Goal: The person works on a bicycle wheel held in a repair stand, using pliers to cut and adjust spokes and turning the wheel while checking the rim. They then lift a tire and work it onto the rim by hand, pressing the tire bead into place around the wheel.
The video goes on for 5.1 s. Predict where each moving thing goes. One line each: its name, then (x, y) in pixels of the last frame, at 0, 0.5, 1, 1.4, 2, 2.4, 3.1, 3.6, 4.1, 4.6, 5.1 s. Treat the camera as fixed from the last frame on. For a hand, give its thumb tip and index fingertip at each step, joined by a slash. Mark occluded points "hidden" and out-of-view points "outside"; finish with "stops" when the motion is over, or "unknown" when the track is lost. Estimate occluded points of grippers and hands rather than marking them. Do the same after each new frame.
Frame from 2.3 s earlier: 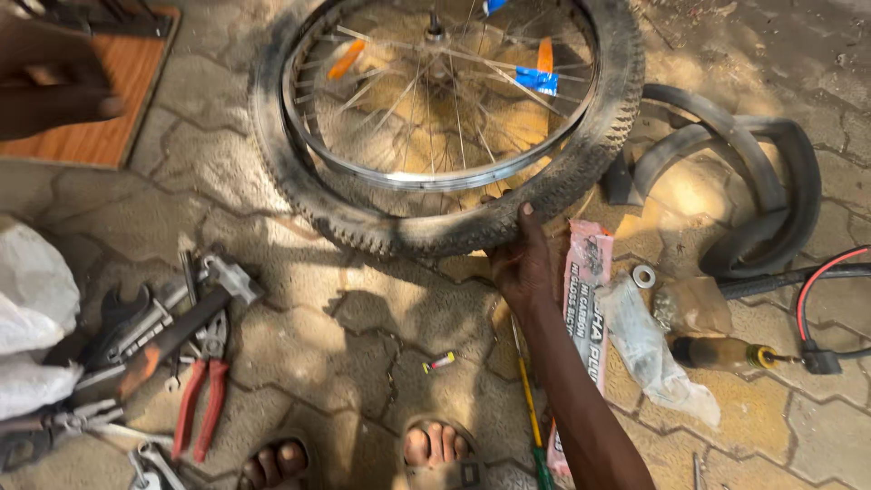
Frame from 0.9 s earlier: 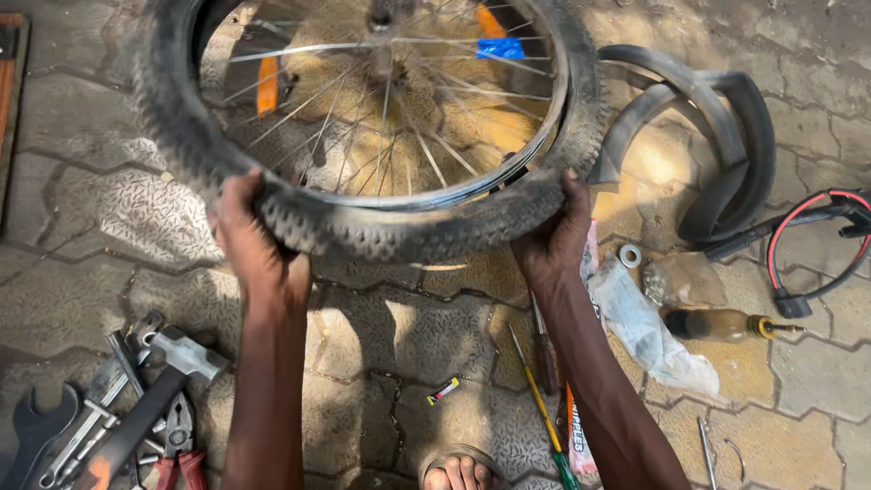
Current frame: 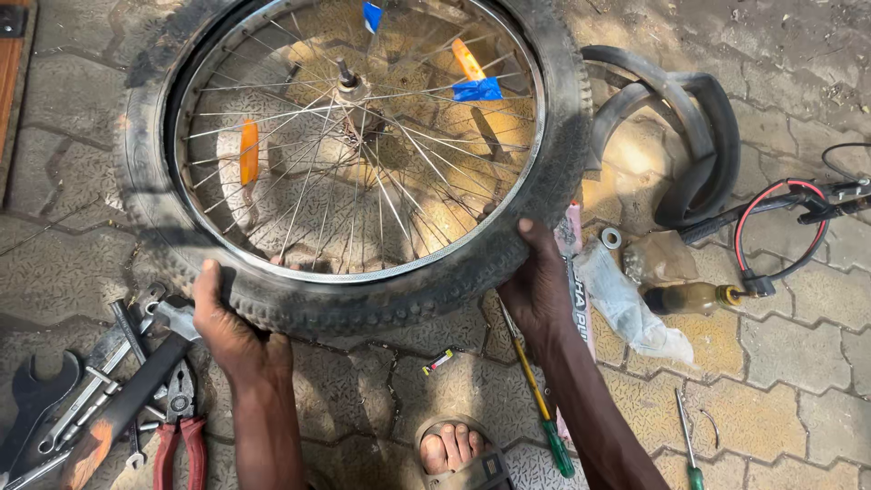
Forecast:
bicycle wheel with tire: (357, 122) (368, 104) (366, 112) (363, 115) (377, 113) (389, 117) (394, 117) (385, 107) (372, 113) (389, 109) (392, 116)
brown-handled screwdriver: (532, 322) (532, 322) (532, 322) (532, 322) (532, 322) (532, 322) (532, 322) (532, 322) (531, 319) (535, 335) (437, 278)
left hand: (205, 265)/(230, 252) (156, 172)/(171, 176) (269, 289)/(295, 273) (314, 274)/(312, 273) (235, 226)/(246, 238) (323, 263)/(307, 268) (313, 265)/(278, 276) (265, 220)/(228, 233) (307, 259)/(280, 252) (326, 264)/(292, 260) (337, 271)/(289, 278)
right hand: (525, 221)/(507, 208) (563, 158)/(536, 164) (524, 211)/(555, 198) (528, 181)/(577, 158) (531, 210)/(560, 193) (541, 227)/(573, 208) (524, 271)/(546, 238) (553, 277)/(553, 269) (518, 320)/(532, 301) (537, 323)/(537, 305) (456, 289)/(440, 274)

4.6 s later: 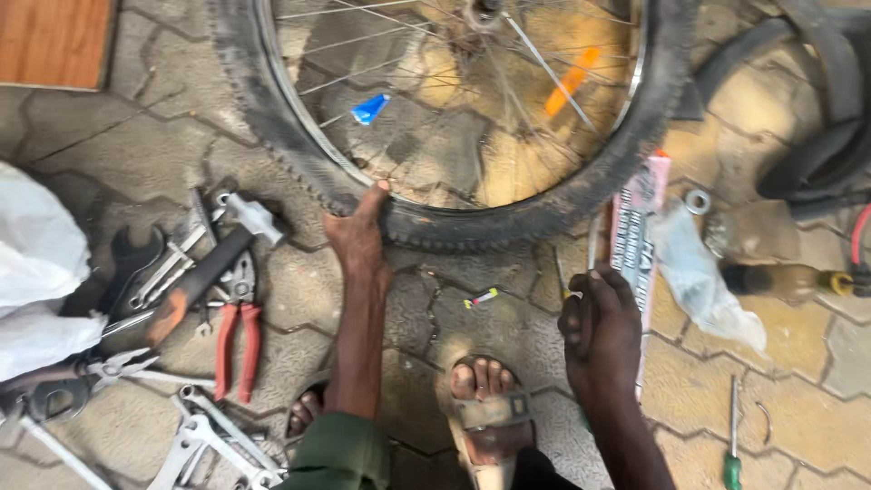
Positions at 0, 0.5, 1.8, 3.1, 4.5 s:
brown-handled screwdriver: (587, 289) (496, 214) (509, 217) (491, 231) (443, 268)
left hand: (383, 187)/(352, 180) (393, 196)/(347, 199) (353, 159)/(319, 173) (371, 165)/(338, 173) (386, 181)/(359, 169)
right hand: (589, 281)/(593, 264) (509, 232)/(495, 215) (517, 237)/(507, 211) (515, 257)/(480, 211) (460, 311)/(436, 264)

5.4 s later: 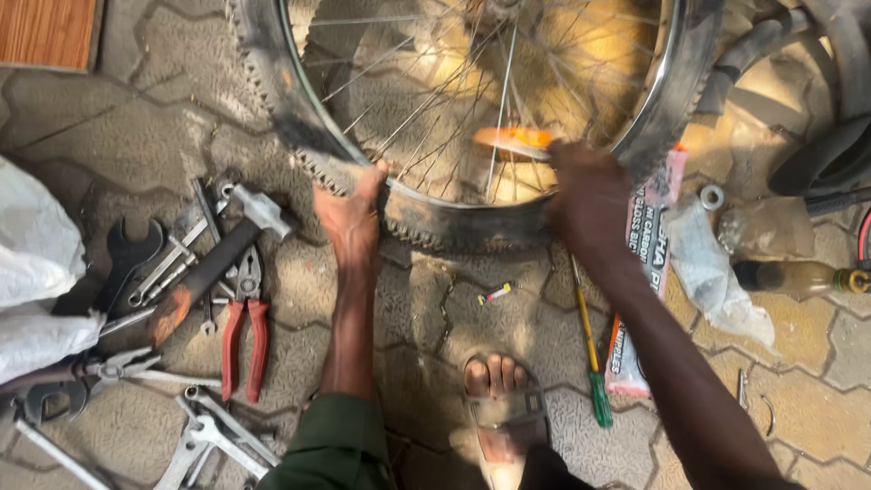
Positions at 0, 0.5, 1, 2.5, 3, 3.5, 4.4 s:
brown-handled screwdriver: (553, 158) (661, 211) (511, 202) (455, 269) (618, 291) (628, 305) (628, 305)
left hand: (382, 166)/(351, 157) (365, 161)/(331, 152) (392, 177)/(352, 177) (384, 170)/(347, 156) (334, 124)/(293, 137) (354, 125)/(285, 92) (468, 247)/(466, 211)
right hand: (568, 180)/(559, 151) (676, 184)/(678, 181) (524, 218)/(511, 203) (466, 302)/(467, 260) (593, 274)/(616, 263) (498, 270)/(519, 201) (489, 261)/(483, 225)

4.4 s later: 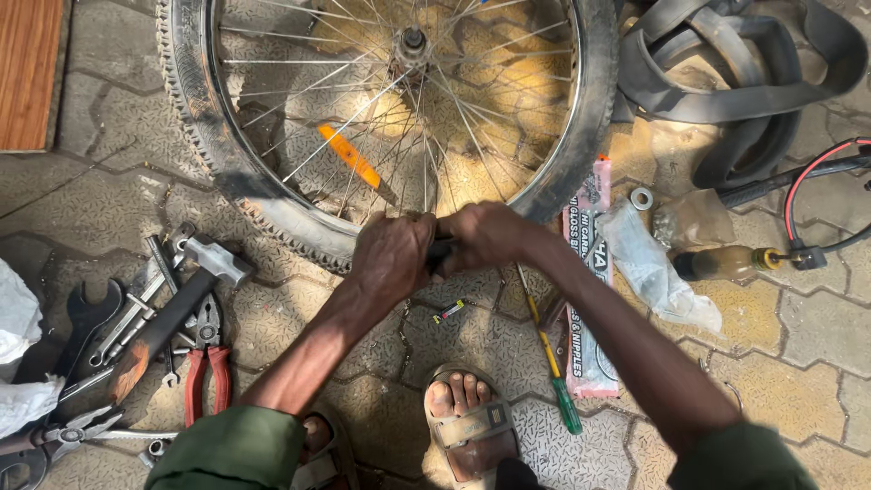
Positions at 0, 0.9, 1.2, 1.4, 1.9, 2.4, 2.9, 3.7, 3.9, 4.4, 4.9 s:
bicycle wheel with tire: (401, 61) (410, 64) (416, 65) (414, 62) (417, 60) (412, 60) (414, 60) stops
left hand: (430, 271)/(424, 237) (384, 268)/(386, 241) (353, 248)/(353, 236) (389, 279)/(393, 216) (344, 245)/(337, 227) (385, 284)/(381, 235) (352, 264)/(340, 229) (379, 268)/(382, 232) (356, 259)/(351, 241) (369, 266)/(373, 226) (360, 259)/(349, 238)
right hand: (449, 281)/(441, 248) (427, 280)/(422, 264) (493, 262)/(480, 257) (472, 266)/(462, 257) (468, 268)/(470, 246) (419, 270)/(421, 246) (496, 267)/(482, 262) (402, 275)/(402, 255) (466, 277)/(458, 264) (473, 272)/(457, 257) (431, 279)/(424, 263)

